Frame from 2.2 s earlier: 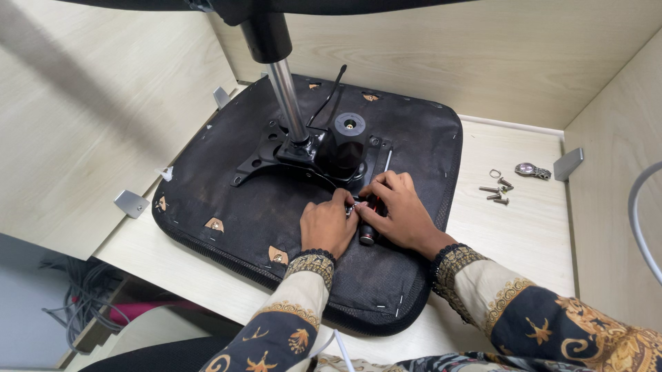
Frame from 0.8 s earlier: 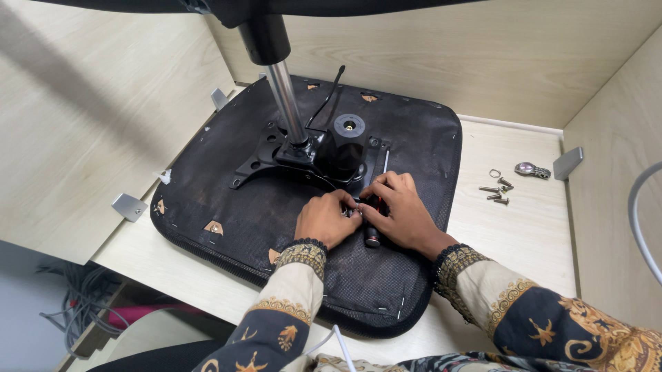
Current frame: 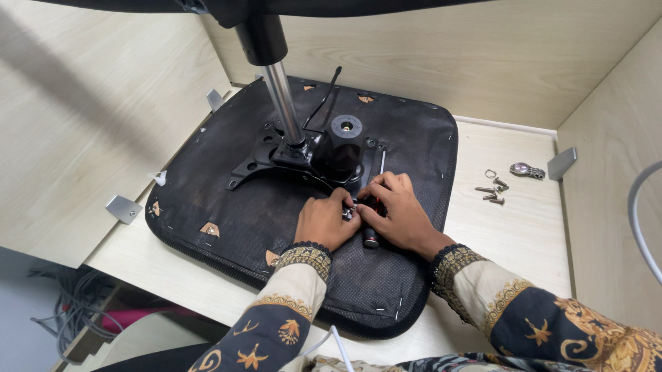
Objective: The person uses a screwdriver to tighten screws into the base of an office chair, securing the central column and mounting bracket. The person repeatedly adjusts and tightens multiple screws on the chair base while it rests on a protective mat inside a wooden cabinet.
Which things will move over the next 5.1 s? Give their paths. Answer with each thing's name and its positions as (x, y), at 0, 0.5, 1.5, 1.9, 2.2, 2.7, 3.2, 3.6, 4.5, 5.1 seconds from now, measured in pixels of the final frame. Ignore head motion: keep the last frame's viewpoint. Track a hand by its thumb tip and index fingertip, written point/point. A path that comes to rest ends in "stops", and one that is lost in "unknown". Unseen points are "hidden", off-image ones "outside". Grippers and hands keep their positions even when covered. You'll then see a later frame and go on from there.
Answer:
silver screw: (349, 213) (348, 214) (354, 213) (355, 212) (350, 210) (352, 211) (354, 211) (374, 196) (457, 208) (505, 214)
left hand: (358, 213)/(346, 204) (354, 217)/(350, 205) (354, 210)/(346, 204) (350, 206)/(343, 202) (343, 198)/(336, 197) (354, 217)/(353, 209) (349, 204)/(346, 202) (376, 173)/(387, 179) (495, 201)/(502, 194) (490, 219)/(496, 192)
right hand: (360, 211)/(362, 198) (361, 210)/(363, 196) (359, 210)/(362, 197) (359, 211)/(362, 198) (360, 211)/(363, 198) (360, 211)/(363, 199) (358, 208)/(362, 198) (389, 183)/(381, 177) (495, 196)/(488, 192) (500, 214)/(507, 203)

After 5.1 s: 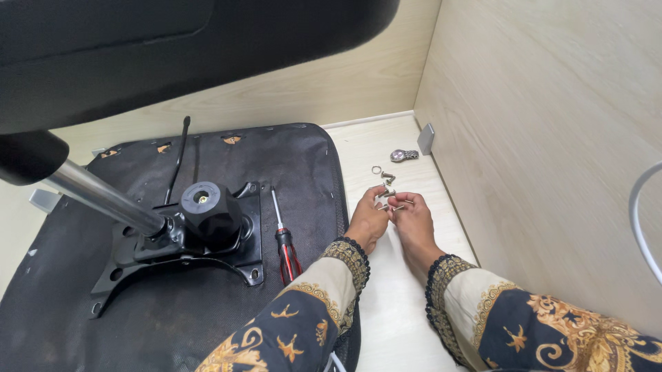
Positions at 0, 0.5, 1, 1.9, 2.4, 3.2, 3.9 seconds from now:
red and black screwdriver: (286, 246) (286, 246) (286, 246) (286, 246) (286, 246) (302, 229) (298, 229)
long silver screw: (385, 194) (378, 179) stops
left hand: (388, 216)/(385, 188) (388, 220)/(388, 175) (385, 210)/(372, 187) (384, 198)/(395, 203) (392, 195)/(387, 221) (255, 286)/(232, 272) (258, 276)/(254, 262)
right hand: (395, 208)/(397, 196) (397, 204)/(403, 195) (394, 214)/(397, 204) (392, 215)/(392, 210) (393, 204)/(390, 218) (288, 265)/(298, 226) (292, 270)/(302, 234)

